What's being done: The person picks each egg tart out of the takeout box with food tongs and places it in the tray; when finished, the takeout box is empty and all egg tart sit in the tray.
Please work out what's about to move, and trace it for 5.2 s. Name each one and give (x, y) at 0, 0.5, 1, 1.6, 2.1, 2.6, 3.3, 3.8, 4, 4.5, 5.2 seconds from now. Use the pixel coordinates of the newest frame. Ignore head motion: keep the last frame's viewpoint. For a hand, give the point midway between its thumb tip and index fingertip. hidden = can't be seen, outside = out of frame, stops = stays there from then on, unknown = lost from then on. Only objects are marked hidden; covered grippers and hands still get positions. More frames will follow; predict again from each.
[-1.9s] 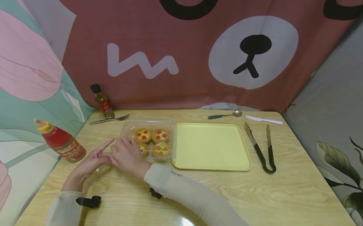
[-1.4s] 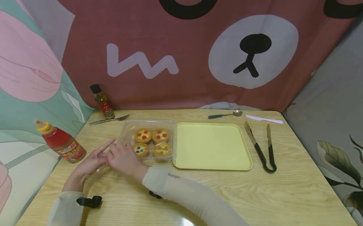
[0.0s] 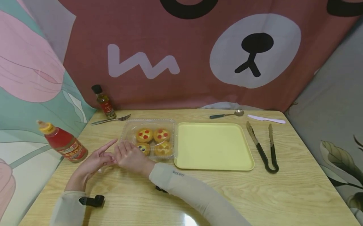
right hand: (116, 151) (115, 152) (116, 150) (115, 154) (114, 155) (112, 140) (114, 150) (116, 153) (126, 148) (137, 144) (136, 129)

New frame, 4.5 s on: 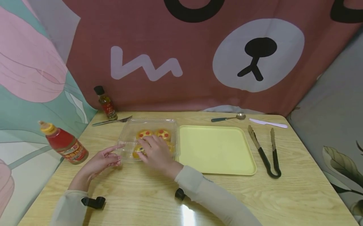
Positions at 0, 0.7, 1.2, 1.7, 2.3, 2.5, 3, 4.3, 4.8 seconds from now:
clear plastic hinged takeout box: (147, 139) (148, 139) (148, 138) (148, 134) (151, 130) (151, 131) (151, 135) stops
left hand: (125, 151) (124, 152) (123, 154) (122, 154) (122, 156) (121, 156) (120, 157) (126, 143) (128, 143)
right hand: (139, 146) (139, 131) (146, 123) (172, 104) (181, 111) (181, 116) (179, 123) (253, 126) (277, 141)

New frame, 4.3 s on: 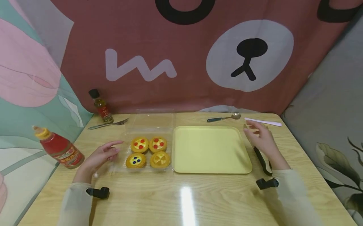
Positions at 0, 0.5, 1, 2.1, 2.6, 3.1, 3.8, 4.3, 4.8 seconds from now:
metal food tongs with black handles: (263, 158) (263, 158) (261, 150) (260, 143) (257, 139) (252, 134) (225, 131) (199, 135) (182, 136)
right hand: (247, 126) (271, 139) (266, 146) (266, 141) (264, 137) (255, 133) (226, 130) (199, 135) (179, 135)

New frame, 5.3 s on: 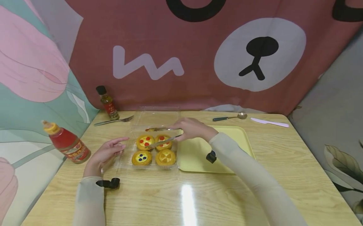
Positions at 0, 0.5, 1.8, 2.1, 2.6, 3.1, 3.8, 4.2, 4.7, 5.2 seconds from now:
metal food tongs with black handles: (175, 132) (167, 129) (162, 126) (163, 127) (162, 127) (159, 127) (163, 128) (164, 128) (172, 125) (195, 126)
egg tart with red fruit topping: (146, 143) (146, 143) (145, 143) (145, 143) (145, 143) (145, 143) (145, 142) (144, 140) (145, 136) (165, 132)
right hand: (172, 134) (167, 131) (160, 130) (161, 131) (160, 131) (159, 132) (160, 134) (161, 131) (168, 128) (192, 128)

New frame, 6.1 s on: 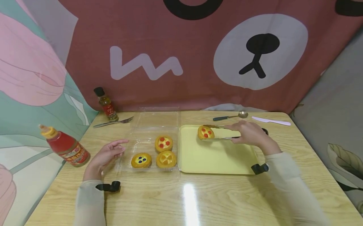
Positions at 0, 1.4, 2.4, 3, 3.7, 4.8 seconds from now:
metal food tongs with black handles: (233, 132) (230, 134) (222, 135) (201, 133) (190, 128) (176, 120)
right hand: (229, 134) (226, 135) (218, 136) (198, 134) (187, 129) (175, 122)

